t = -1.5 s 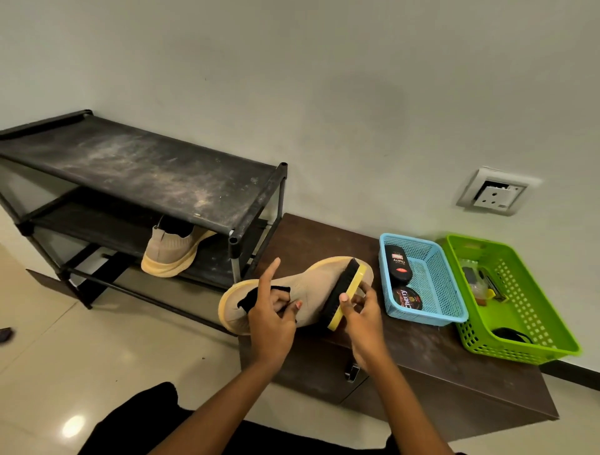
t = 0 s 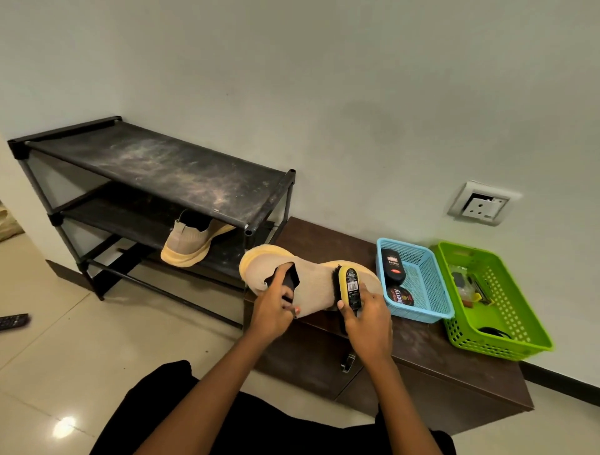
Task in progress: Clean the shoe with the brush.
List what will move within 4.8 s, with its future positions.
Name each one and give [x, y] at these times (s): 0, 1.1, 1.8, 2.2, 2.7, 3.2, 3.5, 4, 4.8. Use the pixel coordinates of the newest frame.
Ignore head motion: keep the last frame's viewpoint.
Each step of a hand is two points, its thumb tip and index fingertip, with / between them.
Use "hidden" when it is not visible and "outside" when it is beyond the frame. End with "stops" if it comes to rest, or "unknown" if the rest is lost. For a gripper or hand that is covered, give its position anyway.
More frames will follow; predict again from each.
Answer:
beige slip-on sneaker with yellow sole: [311, 284] [308, 273] [332, 264] [339, 250] [328, 250] [344, 268] [332, 287] [310, 269] [316, 279]
yellow shoe brush with black bristles: [349, 293] [356, 287] [369, 280] [371, 267] [364, 267] [353, 226] [365, 240] [392, 242] [406, 247]
left hand: [295, 310]/[290, 263] [306, 286]/[290, 245] [304, 261]/[317, 241] [332, 268]/[338, 244] [324, 249]/[298, 222] [344, 265]/[330, 217] [351, 273]/[340, 226] [338, 278]/[345, 229] [353, 275]/[359, 231]
right hand: [340, 299]/[357, 279] [347, 286]/[366, 268] [363, 278]/[381, 264] [367, 268]/[381, 255] [357, 272]/[377, 252] [345, 243]/[358, 206] [357, 254]/[362, 230] [379, 239]/[396, 213] [396, 250]/[424, 218]

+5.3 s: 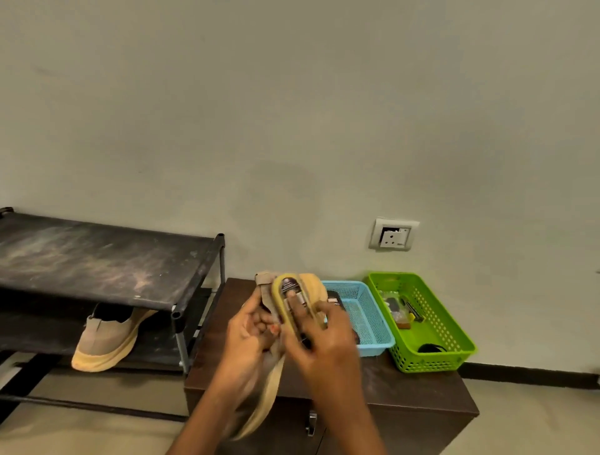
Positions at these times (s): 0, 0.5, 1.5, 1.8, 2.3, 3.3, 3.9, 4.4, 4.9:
beige slip-on sneaker with yellow sole: [272, 352] [272, 356] [286, 344] [287, 344] [267, 306] [249, 348] [246, 345] [247, 343] [247, 338]
yellow shoe brush with black bristles: [295, 311] [297, 315] [325, 307] [318, 311] [295, 337] [271, 362] [267, 362] [268, 360] [267, 356]
left hand: [283, 323]/[283, 290] [285, 321]/[277, 279] [278, 313]/[259, 272] [277, 317]/[263, 277] [258, 309]/[241, 279] [239, 354]/[223, 339] [235, 363]/[210, 320] [233, 369]/[206, 311] [229, 369]/[207, 307]
right hand: [284, 328]/[292, 290] [284, 332]/[292, 292] [310, 315]/[330, 281] [303, 321]/[322, 285] [287, 340]/[305, 306] [267, 357]/[280, 331] [264, 357]/[278, 331] stops

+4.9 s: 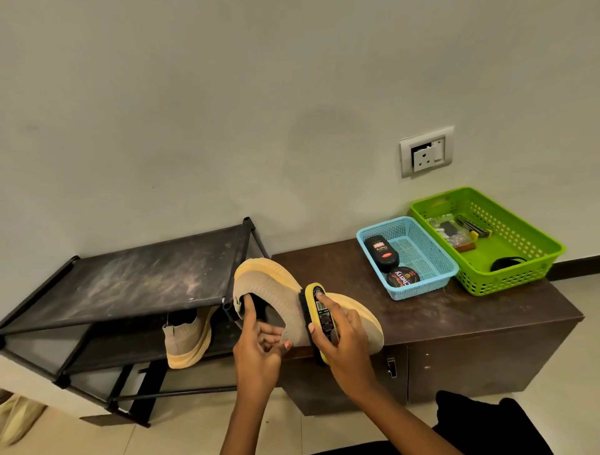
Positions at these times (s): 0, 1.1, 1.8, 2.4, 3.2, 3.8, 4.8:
beige slip-on sneaker with yellow sole: [295, 310] [281, 306] [280, 302] [279, 305] [280, 303] [283, 303] [275, 300]
yellow shoe brush with black bristles: [320, 321] [301, 308] [305, 300] [303, 314] [299, 324] [351, 332] [304, 289]
left hand: [289, 341]/[247, 292] [283, 336]/[242, 290] [282, 335]/[244, 285] [281, 338]/[246, 290] [283, 333]/[243, 286] [282, 336]/[243, 286] [275, 335]/[243, 286]
right hand: [313, 322]/[323, 292] [293, 302]/[302, 272] [294, 289]/[307, 271] [293, 312]/[307, 285] [290, 327]/[311, 295] [335, 332]/[356, 305] [295, 282]/[305, 257]

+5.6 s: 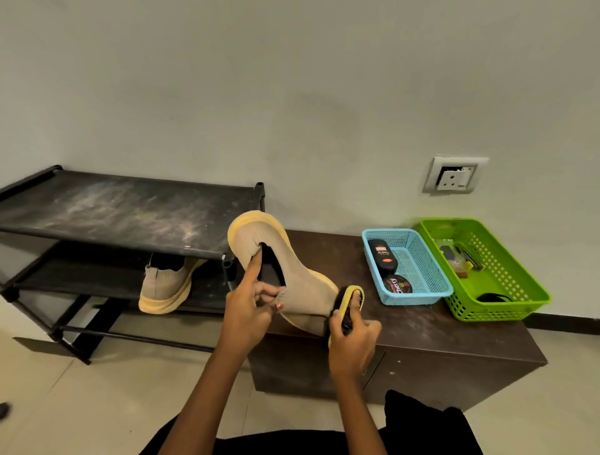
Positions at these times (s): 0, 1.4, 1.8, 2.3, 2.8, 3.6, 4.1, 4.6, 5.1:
beige slip-on sneaker with yellow sole: [291, 277] [291, 297] [305, 276] [322, 310] [301, 292] [331, 264] [324, 280] [329, 257] [312, 258]
yellow shoe brush with black bristles: [348, 314] [336, 292] [352, 256] [334, 261] [342, 263] [383, 251] [376, 254] [386, 245] [364, 239]
left hand: [279, 306]/[259, 248] [287, 297]/[257, 248] [288, 287]/[278, 239] [329, 259]/[305, 227] [305, 242]/[297, 230] [336, 213]/[324, 204] [331, 218]/[325, 210] [333, 213]/[327, 210] [299, 240]/[295, 231]
right hand: [337, 310]/[357, 292] [325, 288]/[352, 264] [349, 254]/[366, 224] [331, 260]/[350, 226] [338, 264]/[356, 231] [376, 251]/[405, 225] [371, 253]/[389, 228] [380, 246]/[409, 220] [357, 247]/[380, 208]

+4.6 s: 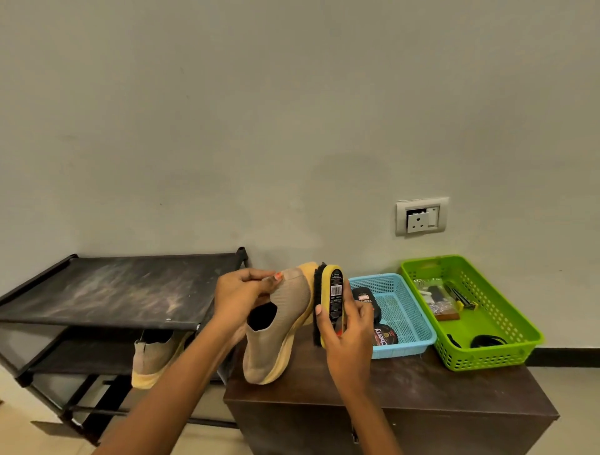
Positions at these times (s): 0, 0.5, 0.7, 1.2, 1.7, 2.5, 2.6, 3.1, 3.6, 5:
beige slip-on sneaker with yellow sole: [279, 321] [257, 325] [238, 330] [224, 339] [229, 351] [205, 351] [212, 349] [222, 423] [246, 386] [264, 381]
yellow shoe brush with black bristles: [329, 304] [299, 302] [267, 316] [258, 311] [245, 334] [239, 351] [240, 360] [270, 356] [284, 337] [287, 354]
left hand: [279, 278]/[276, 275] [244, 309]/[241, 301] [231, 314]/[223, 310] [222, 336]/[209, 325] [230, 339]/[201, 327] [192, 324]/[192, 326] [221, 346]/[212, 331] [236, 381]/[220, 337] [255, 332]/[220, 315] [268, 391]/[261, 374]
right hand: [322, 305]/[350, 276] [291, 312]/[313, 270] [260, 332]/[275, 284] [254, 324]/[262, 284] [244, 349]/[247, 304] [238, 367]/[242, 320] [237, 375]/[242, 330] [263, 359]/[274, 353] [284, 330]/[279, 322] [288, 353]/[286, 330]

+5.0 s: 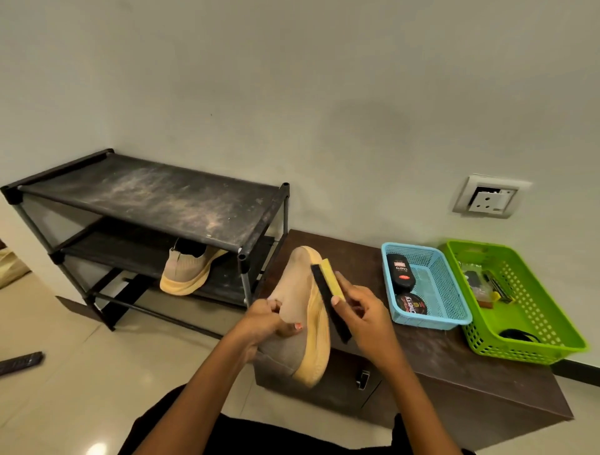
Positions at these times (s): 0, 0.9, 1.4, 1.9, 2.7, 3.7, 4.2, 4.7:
beige slip-on sneaker with yellow sole: [300, 317] [277, 311] [273, 311] [274, 306] [281, 294] [281, 292] [281, 280] [280, 284]
yellow shoe brush with black bristles: [331, 298] [311, 310] [293, 314] [296, 308] [296, 300] [325, 287] [281, 307] [290, 305]
left hand: [304, 327]/[296, 310] [257, 316]/[268, 289] [254, 326]/[234, 312] [256, 320]/[240, 341] [275, 322]/[268, 317] [263, 316]/[254, 310] [271, 316]/[249, 295] [259, 319]/[258, 309]
right hand: [333, 298]/[333, 276] [311, 311]/[320, 283] [295, 313]/[305, 293] [298, 307]/[309, 285] [293, 310]/[303, 282] [318, 297]/[328, 274] [278, 320]/[284, 292] [287, 317]/[293, 291]

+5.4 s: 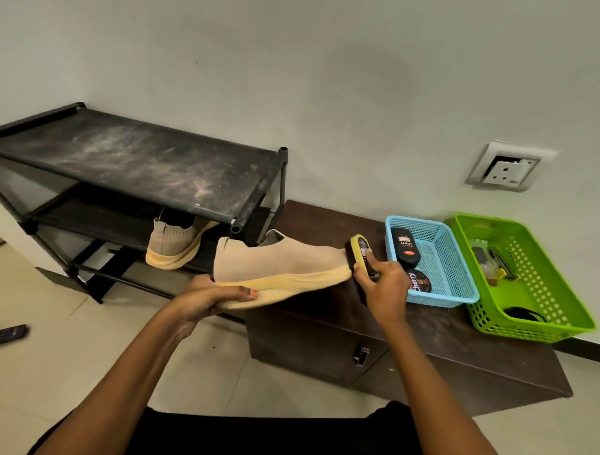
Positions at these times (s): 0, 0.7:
yellow shoe brush with black bristles: [362, 265] [330, 271]
left hand: [253, 296]/[246, 284] [237, 308]/[239, 286]
right hand: [357, 260]/[367, 247] [329, 276]/[333, 256]

